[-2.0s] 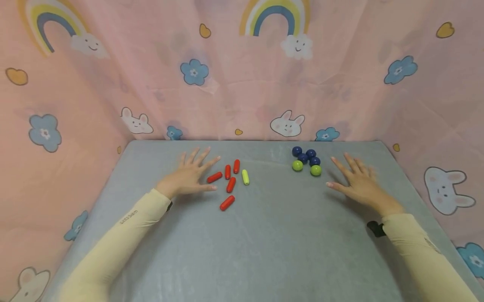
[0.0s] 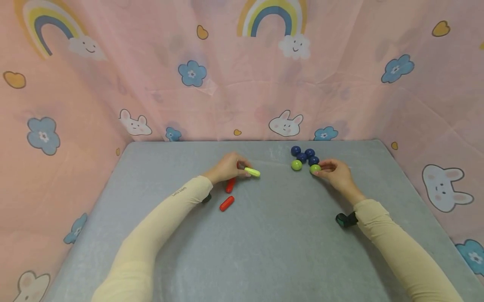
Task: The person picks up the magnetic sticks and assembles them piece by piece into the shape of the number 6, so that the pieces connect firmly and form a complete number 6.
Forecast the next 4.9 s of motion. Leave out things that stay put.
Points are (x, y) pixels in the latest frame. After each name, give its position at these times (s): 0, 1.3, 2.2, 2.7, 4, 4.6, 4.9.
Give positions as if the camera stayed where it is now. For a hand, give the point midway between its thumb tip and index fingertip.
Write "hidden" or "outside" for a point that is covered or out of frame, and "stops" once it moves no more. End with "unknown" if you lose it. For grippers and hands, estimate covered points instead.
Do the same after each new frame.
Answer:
lime green magnetic stick: (253, 172) (282, 178) (288, 184) stops
lime green magnetic ball: (315, 169) (307, 179) (302, 184) stops
left hand: (258, 173) (285, 179) (292, 185) (292, 185) (303, 164) stops
right hand: (323, 168) (314, 177) (310, 182) stops

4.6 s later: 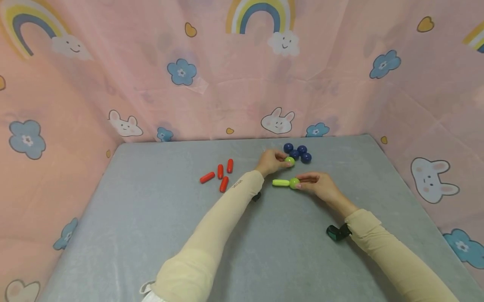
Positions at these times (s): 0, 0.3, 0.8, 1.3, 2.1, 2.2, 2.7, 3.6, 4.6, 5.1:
lime green magnetic ball: (290, 162) (289, 162) (288, 162) (273, 172) (267, 184) (267, 184) (268, 183) (266, 182) (266, 182) (261, 178)
left hand: (295, 161) (295, 161) (294, 161) (279, 171) (273, 184) (273, 184) (274, 183) (265, 170) (216, 172) (216, 175)
right hand: (301, 181) (301, 180) (301, 180) (301, 180) (302, 180) (301, 180) (301, 180) (300, 179) (299, 177) (295, 173)

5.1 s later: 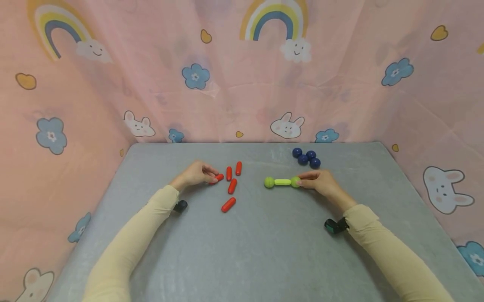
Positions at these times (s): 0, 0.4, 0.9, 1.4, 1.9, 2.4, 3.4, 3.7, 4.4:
red magnetic stick: (217, 179) (217, 179) (217, 178) (220, 177) (228, 179) (237, 179) (263, 190) (266, 193) (269, 195)
left hand: (225, 178) (225, 177) (225, 177) (228, 177) (236, 178) (245, 178) (271, 187) (274, 190) (275, 194)

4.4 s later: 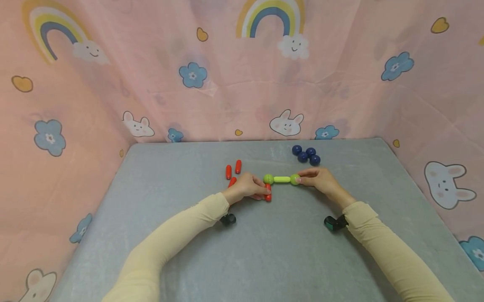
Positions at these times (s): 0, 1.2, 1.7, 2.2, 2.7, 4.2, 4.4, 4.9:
dark blue magnetic ball: (315, 159) (315, 159) (315, 159) (315, 159) (315, 161) (316, 163) (316, 165) (304, 176)
right hand: (303, 176) (302, 176) (302, 176) (302, 175) (320, 155) (323, 160) (322, 162) (311, 174)

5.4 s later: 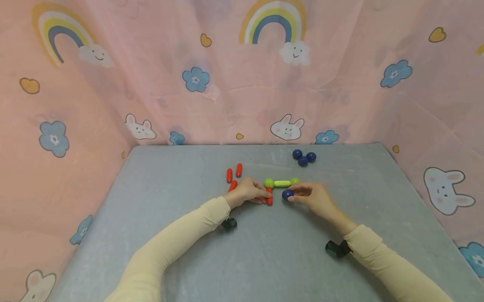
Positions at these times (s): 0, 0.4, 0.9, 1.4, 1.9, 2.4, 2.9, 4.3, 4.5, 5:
dark blue magnetic ball: (287, 195) (279, 203) (274, 209) (271, 210) stops
left hand: (277, 195) (278, 195) (277, 195) (277, 195) (277, 195) (277, 194) (277, 194) (249, 163) (248, 166) (248, 167)
right hand: (294, 193) (286, 201) (281, 207) stops

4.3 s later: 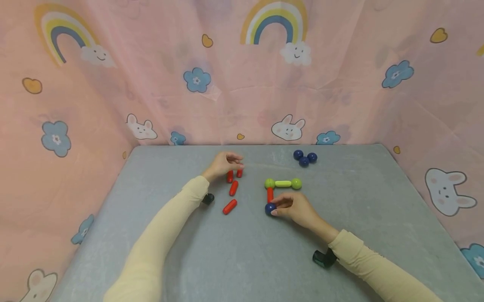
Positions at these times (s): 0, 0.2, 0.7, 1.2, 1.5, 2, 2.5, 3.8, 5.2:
red magnetic stick: (240, 171) (240, 170) (240, 170) (241, 169) (242, 165) (254, 177) (260, 204) (270, 225) (272, 224)
left hand: (250, 163) (249, 166) (249, 168) (250, 165) (251, 161) (262, 174) (268, 200) (277, 223) (278, 223)

